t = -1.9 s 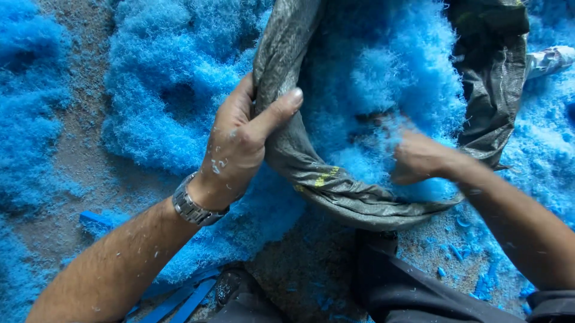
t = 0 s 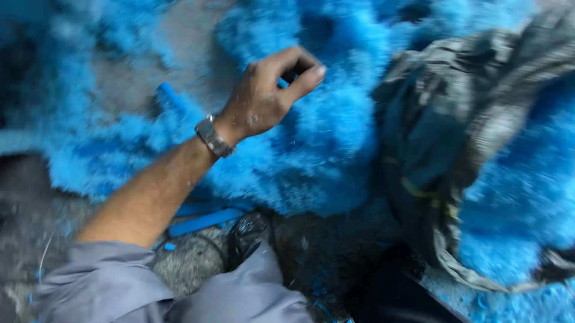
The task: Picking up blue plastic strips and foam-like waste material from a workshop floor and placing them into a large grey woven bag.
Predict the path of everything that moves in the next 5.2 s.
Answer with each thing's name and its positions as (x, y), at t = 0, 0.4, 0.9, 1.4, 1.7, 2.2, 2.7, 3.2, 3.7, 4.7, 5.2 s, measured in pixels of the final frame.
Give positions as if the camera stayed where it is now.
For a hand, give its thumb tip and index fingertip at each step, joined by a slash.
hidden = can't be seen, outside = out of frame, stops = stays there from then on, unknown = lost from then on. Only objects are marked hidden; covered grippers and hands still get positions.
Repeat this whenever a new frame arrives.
small bunch of blue plastic strips: hidden hidden (242, 184) (242, 184) (232, 130) (238, 144) (321, 58) (373, 60) (280, 104) (306, 130) (302, 125)
bunch of long blue plastic strips: (205, 218) (205, 218) (136, 190) (120, 167) (113, 150) (117, 133) (122, 126) (116, 142) stops
clump of blue foam shavings: (243, 166) (231, 149) (215, 99) (250, 68) stops
left hand: (317, 81)/(318, 78) (247, 213)/(242, 205) (217, 186)/(191, 194) (228, 167)/(181, 167) (219, 147)/(172, 149) (202, 139)/(157, 137) (204, 138)/(158, 128) (296, 160)/(280, 142) (268, 156)/(264, 140) (276, 159)/(255, 119) (142, 77)/(111, 88)
right hand: (489, 265)/(461, 195) (268, 184)/(247, 138) (242, 145)/(252, 125) (245, 150)/(243, 132) (245, 153)/(254, 118) (254, 164)/(260, 141) (330, 95)/(346, 77) (337, 73)/(348, 63) (269, 132)/(278, 115) (267, 152)/(274, 107) (269, 155)/(265, 130)

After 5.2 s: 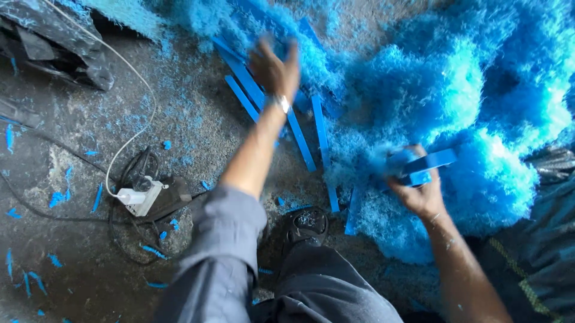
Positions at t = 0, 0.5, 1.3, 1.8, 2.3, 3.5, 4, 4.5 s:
large grey woven bag: (539, 242) (539, 242) (539, 242) (539, 242) (539, 242) outside outside (541, 293)
small bunch of blue plastic strips: (418, 167) (389, 157) (411, 137) (480, 151) outside outside outside hidden
left hand: (298, 42)/(261, 34) (315, 66)/(295, 31) (353, 46)/(318, 19) (457, 196)/(465, 148) outside outside outside outside
right hand: (386, 180)/(395, 155) (372, 176)/(383, 151) (379, 156)/(387, 155) (461, 182)/(433, 154) (531, 254)/(500, 223) outside outside unknown

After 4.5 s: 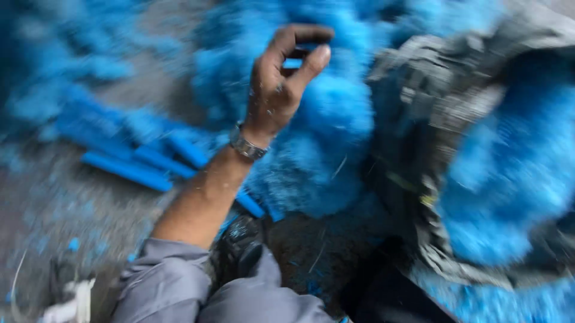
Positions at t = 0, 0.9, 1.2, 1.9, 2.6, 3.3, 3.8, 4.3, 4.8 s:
bunch of long blue plastic strips: (121, 148) (121, 148) (121, 148) (122, 147) (143, 169) (173, 174) (166, 183) (181, 159) (236, 91)
bunch of blue plastic strips: hidden (67, 178) (67, 178) (67, 178) (149, 168) (128, 129) (203, 124) (226, 127) (289, 102)
left hand: (326, 63)/(327, 42) (238, 143)/(231, 135) (147, 129)/(128, 125) (85, 131)/(55, 128) (127, 149)/(90, 148) (190, 181)/(139, 172) (187, 184)/(136, 176) (201, 181)/(152, 151) (271, 117)/(236, 73)

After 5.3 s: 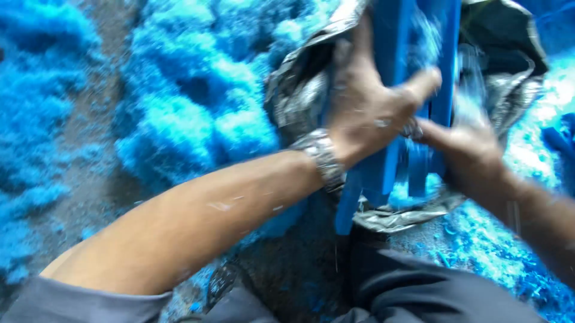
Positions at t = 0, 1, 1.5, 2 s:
large grey woven bag: (413, 112) (401, 126) (371, 99) (371, 99)
bunch of long blue plastic strips: (382, 108) (396, 142) (384, 115) (384, 115)
bunch of blue plastic strips: (436, 103) (404, 107) (390, 84) (390, 84)
clump of blue foam shavings: (171, 139) (171, 139) (171, 139) (133, 110)
mound of blue foam shavings: (243, 139) (243, 139) (243, 139) (201, 69)
left hand: (428, 82)/(379, 16) (387, 166)/(398, 123) (275, 191)/(276, 164) (216, 148)/(211, 115)
right hand: (422, 99)/(388, 108) (453, 231)/(464, 211) (352, 93)/(342, 64) outside

